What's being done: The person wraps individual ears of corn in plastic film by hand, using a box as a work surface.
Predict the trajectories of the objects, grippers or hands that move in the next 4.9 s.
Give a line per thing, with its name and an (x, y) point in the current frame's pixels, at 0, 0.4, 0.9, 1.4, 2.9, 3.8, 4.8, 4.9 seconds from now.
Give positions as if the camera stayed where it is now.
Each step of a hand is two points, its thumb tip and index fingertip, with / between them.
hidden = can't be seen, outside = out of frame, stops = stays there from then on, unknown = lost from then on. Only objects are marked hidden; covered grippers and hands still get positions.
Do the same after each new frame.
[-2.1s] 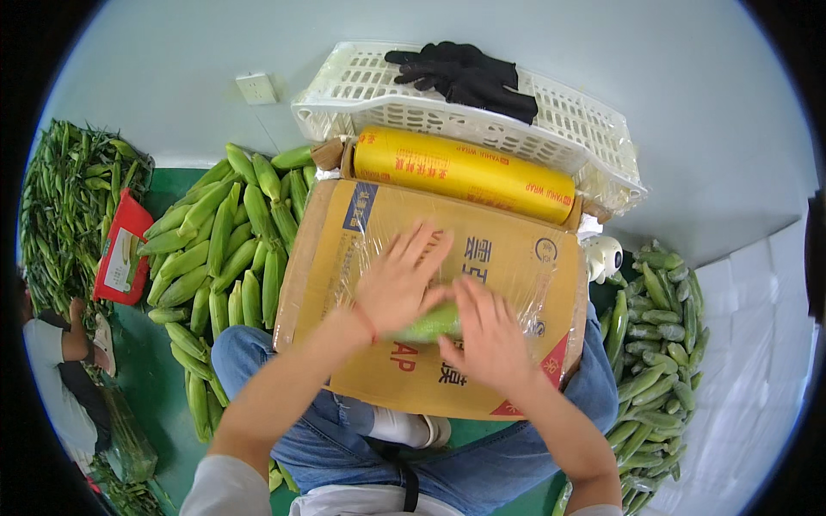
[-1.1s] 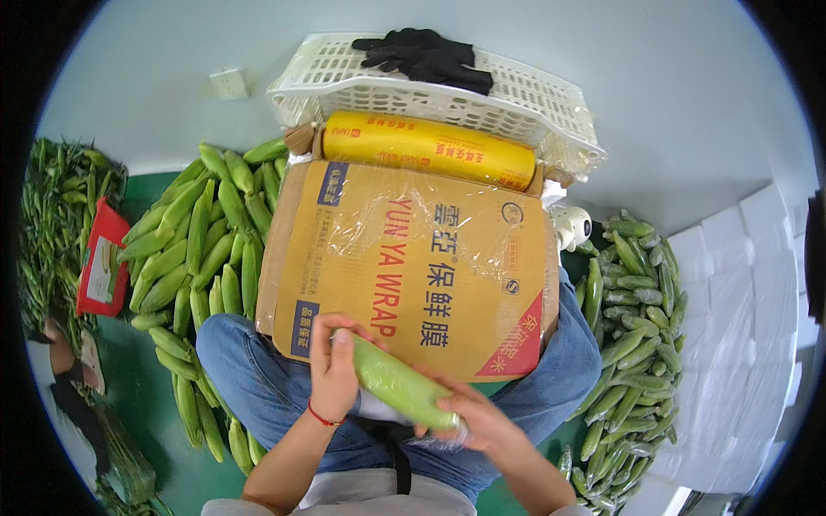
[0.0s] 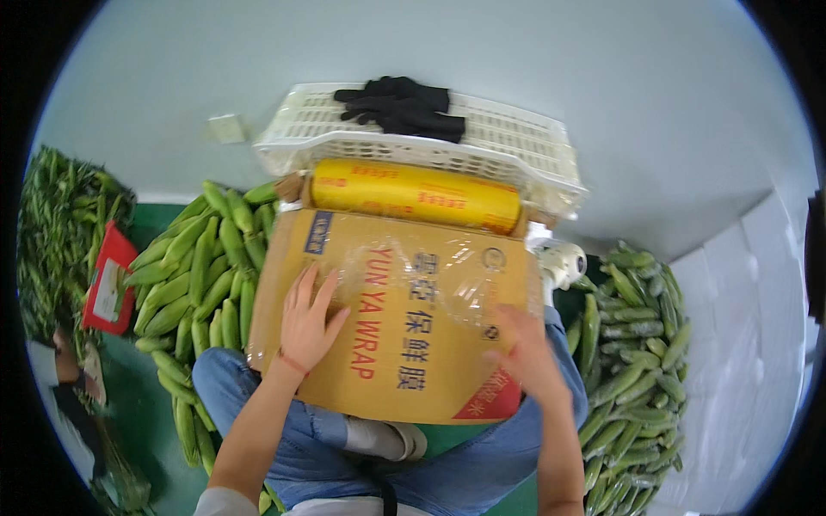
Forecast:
green ear of corn: hidden (189, 414) (213, 406) (187, 397) (377, 384) (341, 378) (389, 460) (397, 467)
left hand: (347, 312)/(341, 282) (324, 280)/(324, 277) (229, 414)/(215, 417) (211, 440)/(193, 417) (368, 398)/(358, 354) (386, 282)/(391, 243) (320, 419)/(338, 433) (330, 427)/(349, 445)
right hand: (517, 336)/(526, 309) (522, 301)/(522, 298) (489, 388)/(494, 380) (494, 394)/(495, 392) (408, 409)/(415, 361) (390, 402)/(391, 358) (448, 495)/(436, 481) (467, 508)/(441, 501)

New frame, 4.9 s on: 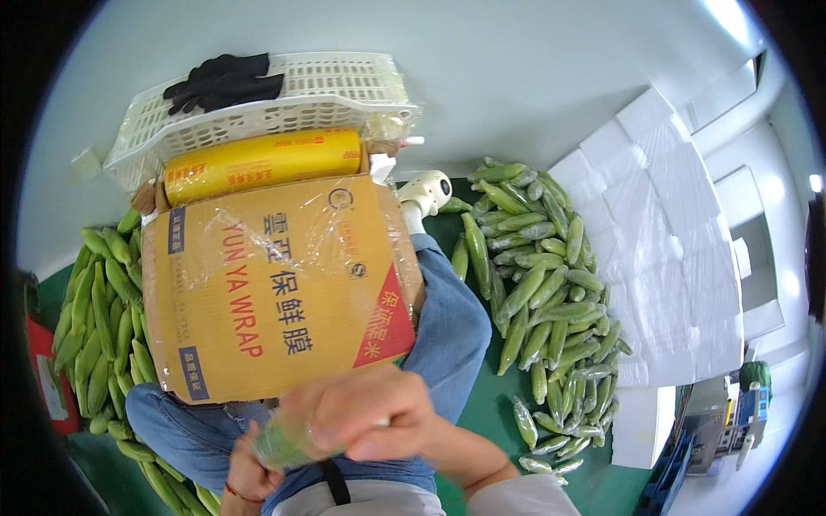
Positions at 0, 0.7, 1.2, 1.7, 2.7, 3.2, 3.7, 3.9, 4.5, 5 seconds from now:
green ear of corn: (303, 432) (574, 302) hidden hidden hidden hidden hidden hidden hidden hidden
green ear of corn: (131, 403) (131, 403) (131, 403) (131, 403) (146, 387) (269, 321) (255, 305) (265, 307) (231, 278) (325, 416)
yellow roll of plastic film: (263, 165) (263, 165) (263, 165) (243, 168) (258, 166) stops
left hand: (249, 421)/(275, 433) (332, 384)/(331, 342) (192, 265)/(188, 254) (195, 422)/(189, 416) (162, 449)/(130, 409) (241, 345)/(231, 311) (192, 267)/(193, 271) (252, 288)/(245, 290) (234, 246)/(229, 213) (287, 363)/(290, 324)
right hand: (356, 447)/(330, 447) (577, 301)/(558, 296) (323, 252)/(322, 237) (388, 327)/(387, 317) (374, 359)/(373, 351) (313, 340)/(309, 305) (294, 313)/(277, 275) (295, 329)/(279, 287) (258, 294)/(242, 251) (332, 408)/(316, 402)

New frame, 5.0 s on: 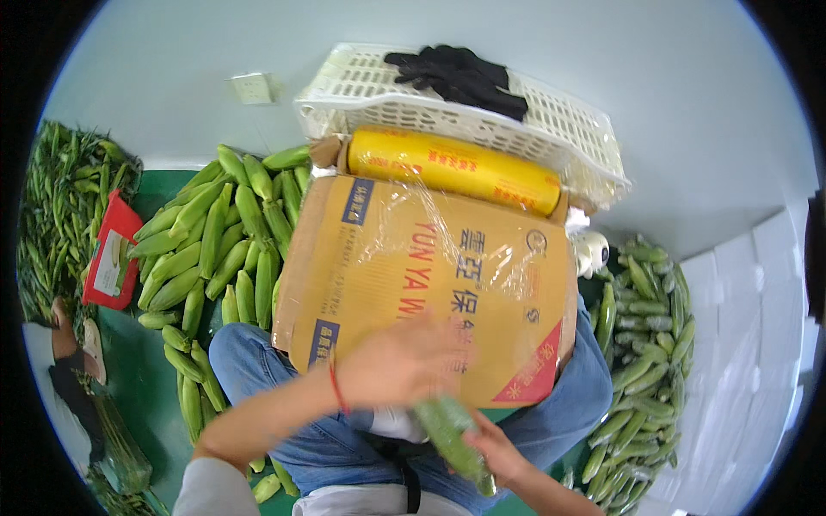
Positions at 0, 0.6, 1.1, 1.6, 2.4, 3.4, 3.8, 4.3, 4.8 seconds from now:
green ear of corn: (452, 436) (414, 426) (505, 399) (696, 403) hidden hidden hidden hidden hidden
green ear of corn: (230, 307) (230, 307) (230, 307) (230, 307) (230, 307) (401, 343) (434, 325) (428, 297) (426, 330)
left hand: (446, 379)/(466, 345) (317, 371)/(343, 379) (503, 437)/(493, 374) (388, 362)/(391, 326) (312, 352)/(314, 347) (342, 367)/(348, 324) (396, 347)/(402, 308) (413, 255)/(404, 251) (419, 303)/(416, 253)
right hand: (464, 432)/(440, 418) (465, 450)/(468, 407) (501, 437)/(501, 381) (692, 401)/(689, 394) (543, 341)/(543, 336) (506, 381)/(508, 374) (457, 344)/(480, 313) (443, 322)/(462, 285) (430, 364)/(445, 320)

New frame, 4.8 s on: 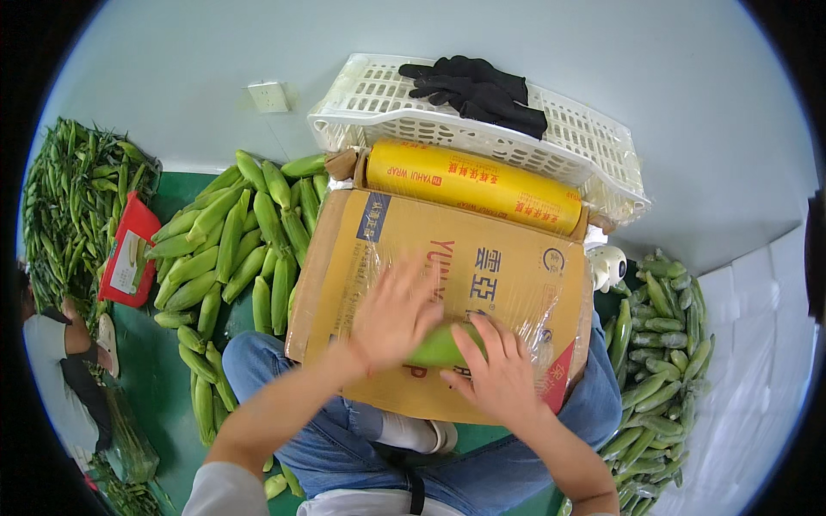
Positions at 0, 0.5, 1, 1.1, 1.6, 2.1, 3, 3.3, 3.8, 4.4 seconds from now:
green ear of corn: (441, 346) (396, 433) (428, 436) (423, 421) (487, 455) (634, 456) hidden hidden hidden hidden
yellow roll of plastic film: (474, 186) (474, 186) (474, 186) (474, 186) (474, 186) (474, 186) (480, 183) (454, 184) (441, 185) (474, 182)
left hand: (436, 319)/(435, 269) (440, 262)/(448, 228) (386, 356)/(393, 343) (360, 364)/(370, 357) (434, 465)/(441, 439) (486, 450)/(513, 411) (395, 268)/(392, 250) (434, 236)/(436, 221) (341, 396)/(334, 379) (200, 377)/(207, 372)
right hand: (443, 380)/(460, 338) (424, 446)/(435, 405) (462, 426)/(409, 432) (463, 439)/(445, 421) (556, 392)/(549, 386) (642, 460)/(621, 445) (569, 281)/(569, 279) (577, 263)/(577, 262) (532, 390)/(535, 387) (520, 399)/(527, 398)

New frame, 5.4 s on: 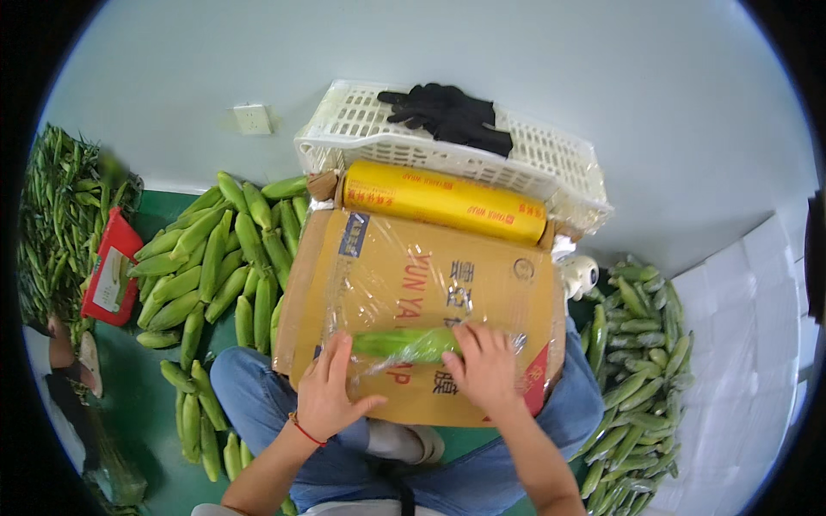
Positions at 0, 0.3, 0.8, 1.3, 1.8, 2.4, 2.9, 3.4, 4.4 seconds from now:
green ear of corn: (410, 344) (417, 334) (426, 367) (385, 408) (426, 438) (444, 461) (626, 430) hidden hidden
left hand: (366, 376)/(361, 342) (384, 290)/(384, 286) (418, 348)/(403, 297) (418, 278)/(423, 236) (399, 374)/(401, 338) (382, 441)/(404, 458) (492, 459)/(520, 428) (370, 300)/(370, 275) (383, 295)/(376, 286)
right hand: (446, 355)/(459, 331) (446, 336)/(456, 318) (434, 381)/(447, 355) (418, 432)/(424, 395) (451, 430)/(392, 455) (499, 428)/(500, 404) (644, 423)/(624, 410) (509, 336)/(511, 316) (548, 320)/(546, 317)

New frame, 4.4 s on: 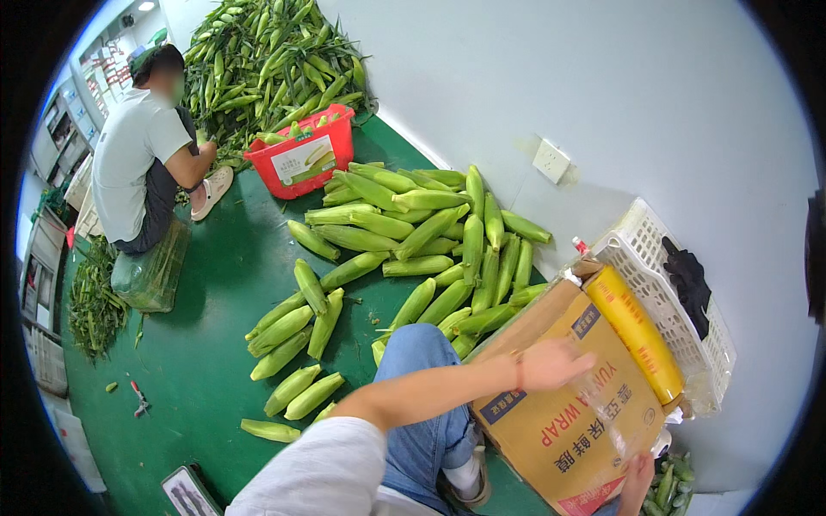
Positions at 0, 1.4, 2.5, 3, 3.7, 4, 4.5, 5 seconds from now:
green ear of corn: (325, 322) (569, 454) (529, 472) (537, 433) (518, 468) (513, 505) outside hidden
left hand: (578, 376)/(581, 367) (542, 456)/(581, 447) (537, 476)/(554, 449) (579, 378)/(604, 353) (538, 422)/(541, 415) (501, 469)/(496, 488) outside (554, 382)/(571, 361)
right hand: (636, 459)/(633, 456) (549, 502)/(548, 510) (525, 489)/(553, 463) (542, 458)/(569, 436) (536, 500)/(514, 489) (583, 509)/(577, 505) outside (596, 468)/(616, 455)

